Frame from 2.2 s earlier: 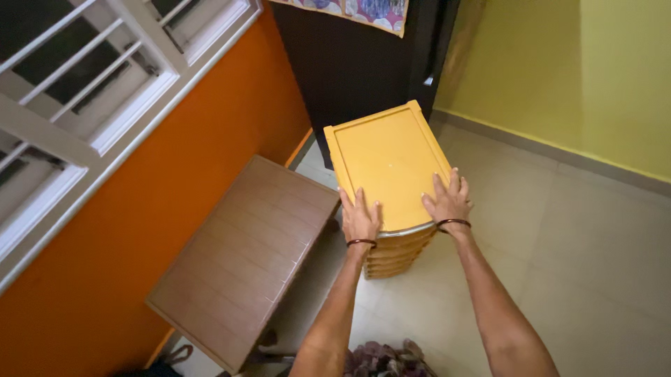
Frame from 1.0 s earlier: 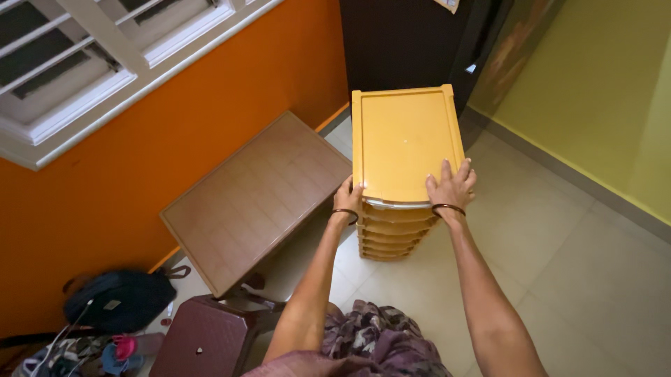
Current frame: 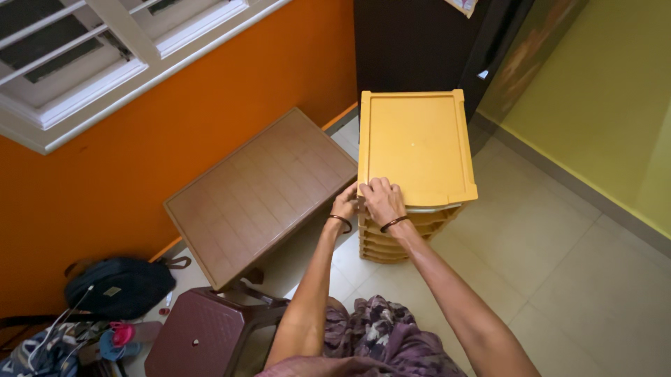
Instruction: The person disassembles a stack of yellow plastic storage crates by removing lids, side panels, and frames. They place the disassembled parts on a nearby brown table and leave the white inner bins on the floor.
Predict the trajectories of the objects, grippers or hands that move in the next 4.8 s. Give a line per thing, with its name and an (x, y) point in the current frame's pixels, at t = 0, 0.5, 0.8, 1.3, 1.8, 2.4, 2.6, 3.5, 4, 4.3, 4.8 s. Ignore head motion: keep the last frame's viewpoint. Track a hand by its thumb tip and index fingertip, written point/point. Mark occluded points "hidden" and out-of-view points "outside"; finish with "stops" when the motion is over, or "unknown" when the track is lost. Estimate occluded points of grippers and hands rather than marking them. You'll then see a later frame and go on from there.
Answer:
yellow plastic lid: (413, 145) (418, 146) (418, 149) (418, 149) (418, 149) (424, 154) (421, 152) (423, 140) (427, 143) (426, 141) (420, 145)
left hand: (359, 201)/(362, 181) (365, 200)/(364, 183) (366, 198)/(360, 183) (398, 190)/(386, 168) (408, 207)/(393, 171) (400, 213)/(396, 172) (402, 212)/(393, 171) (403, 205)/(385, 165) (398, 208)/(382, 164) (390, 198)/(358, 168) (373, 202)/(365, 180)
right hand: (367, 202)/(362, 188) (367, 199)/(358, 185) (369, 201)/(367, 181) (449, 187)/(461, 166) (448, 218)/(464, 181) (447, 224)/(458, 205) (455, 212)/(459, 202) (461, 195)/(467, 185) (456, 200)/(467, 195) stops

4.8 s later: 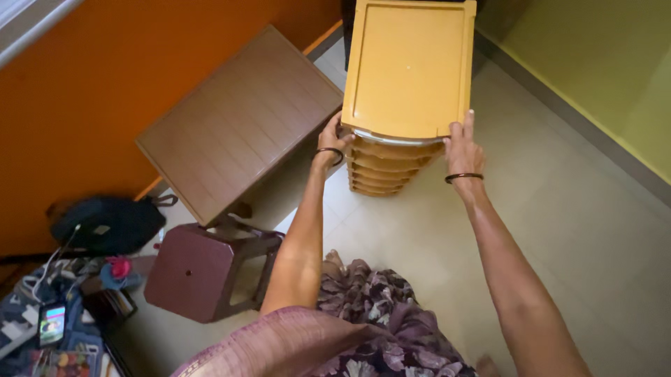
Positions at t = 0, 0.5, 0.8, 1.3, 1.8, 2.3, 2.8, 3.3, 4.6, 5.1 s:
yellow plastic lid: (409, 68) (406, 74) (404, 79) (409, 88) (408, 79) (405, 72) (408, 62) (394, 64) (404, 41) (398, 48)
left hand: (353, 136)/(344, 111) (355, 140)/(354, 128) (354, 141)/(352, 135) (364, 148)/(357, 139) (356, 140)/(352, 135) (331, 126)/(328, 109) (444, 137)/(455, 118) (451, 125)/(459, 112) (504, 63)/(506, 60) (452, 115)/(466, 101)
right hand: (445, 137)/(454, 129) (348, 144)/(343, 132) (343, 137)/(343, 134) (348, 143)/(350, 140) (343, 137)/(340, 132) (460, 126)/(457, 112) (447, 143)/(460, 127) (446, 131)/(456, 126) (439, 140)/(448, 136) (442, 144)/(453, 130)

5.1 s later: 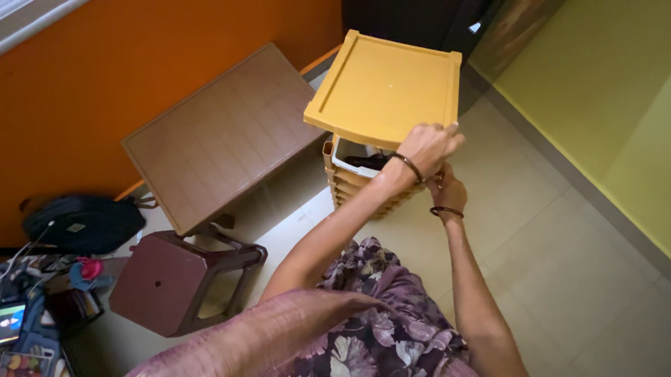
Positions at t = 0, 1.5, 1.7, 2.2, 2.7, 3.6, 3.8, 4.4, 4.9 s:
yellow plastic lid: (390, 87) (384, 99) (386, 92) (381, 66) (343, 69) (336, 78) (364, 78) (402, 117) (379, 92)
yellow plastic post: hidden hidden hidden hidden outside (379, 76) (416, 99) (543, 70) (505, 94)
left hand: (436, 151)/(450, 140) (402, 161)/(407, 147) (372, 134)/(376, 127) (346, 113)/(340, 91) (338, 95)/(288, 37) (356, 115)/(327, 104) (386, 133)/(357, 118) (391, 144)/(362, 132) (391, 154)/(367, 147)
right hand: (428, 179)/(439, 167) (434, 139)/(428, 129) (435, 136)/(429, 125) (419, 138)/(423, 119) (392, 158)/(398, 138) (393, 134)/(400, 97) (409, 108)/(407, 74) (542, 68)/(518, 68) (479, 86)/(491, 73)

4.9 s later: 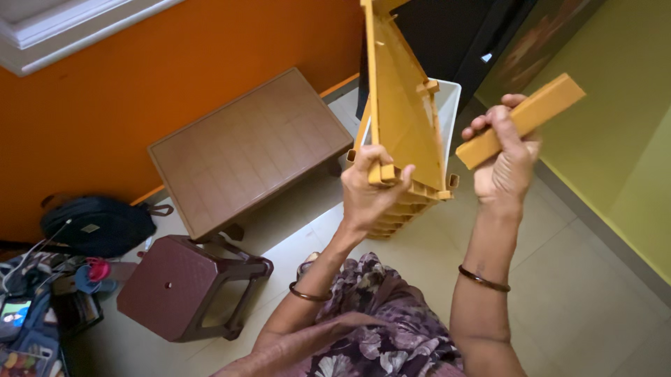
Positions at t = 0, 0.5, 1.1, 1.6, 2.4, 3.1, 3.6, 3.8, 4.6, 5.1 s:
yellow plastic lid: (404, 113) (397, 104) (406, 107) (415, 111) (409, 201) (391, 220) (321, 214) (336, 225) (355, 223) (338, 198)
yellow plastic post: (520, 120) (466, 124) (508, 40) (497, 34) (488, 103) (471, 134) (431, 182) (429, 172) (520, 165) (506, 163)
yellow plastic post: (390, 4) (408, 2) outside (488, 1) (457, 83) (446, 120) (402, 173) (402, 173) (500, 155) (485, 153)
left hand: (411, 167)/(389, 158) (430, 191)/(418, 174) (435, 203)/(419, 195) (441, 219)/(435, 211) (399, 178)/(428, 149) (381, 185)/(415, 176) (383, 249)/(393, 237) (371, 237)/(402, 226) (361, 233)/(378, 224) (311, 199)/(316, 171)
right hand: (496, 112)/(508, 102) (432, 126)/(442, 115) (495, 16)/outside (487, 1)/outside (479, 80)/(436, 69) (465, 118)/(428, 110) (415, 164)/(389, 155) (414, 157)/(391, 150) (529, 153)/(503, 132) (508, 153)/(489, 129)

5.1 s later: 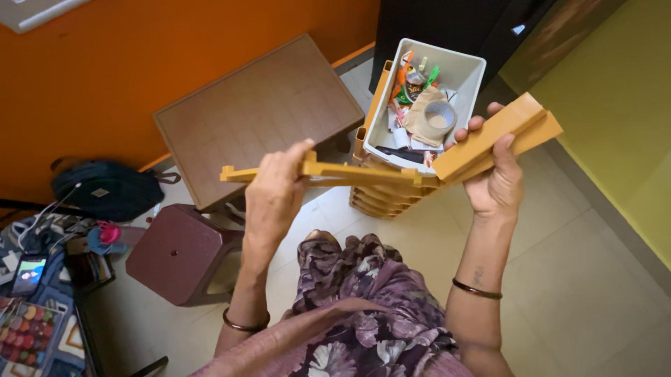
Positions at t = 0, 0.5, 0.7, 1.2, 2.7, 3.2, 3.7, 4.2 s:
yellow plastic lid: (330, 175) (318, 167) (316, 164) (292, 133) (255, 149) (253, 145) (254, 149) (259, 153)
yellow plastic post: (508, 149) (502, 143) (498, 145) (460, 165) (338, 187) (318, 181) (298, 169) (298, 163)
yellow plastic post: (488, 136) (483, 133) (478, 136) (442, 159) (319, 180) (295, 173) (275, 159) (277, 154)
left hand: (303, 174)/(309, 145) (286, 150)/(259, 116) (281, 146)/(250, 114) (192, 119)/(157, 101) (250, 198)/(231, 178) (247, 202)/(239, 188) (246, 198)/(240, 186) (248, 189)/(240, 179)
right hand: (511, 138)/(495, 111) (510, 125)/(483, 111) (505, 122)/(477, 115) (439, 157)/(437, 143) (318, 183)/(326, 173) (304, 189)/(312, 180) (286, 176)/(295, 166) (288, 170)/(296, 162)

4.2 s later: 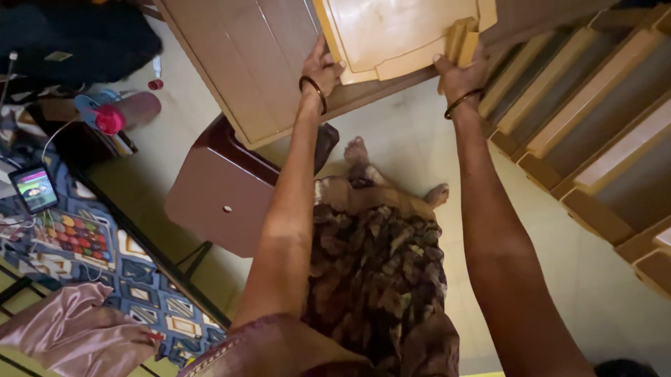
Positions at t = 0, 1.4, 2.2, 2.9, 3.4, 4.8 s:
yellow plastic lid: (404, 26) outside stops
yellow plastic post: (467, 52) (320, 86) (307, 63) stops
yellow plastic post: (453, 50) (268, 81) (252, 67) (329, 97) stops
left hand: (343, 65)/(323, 32) (312, 97)/(308, 81) (286, 94)/(276, 83) (381, 153)/(379, 138) (481, 172)/(483, 156) (615, 144)/(641, 114)
right hand: (437, 57)/(457, 40) (310, 86)/(316, 73) (323, 99)/(318, 72) (426, 163)/(428, 146) (507, 187)/(514, 171) outside

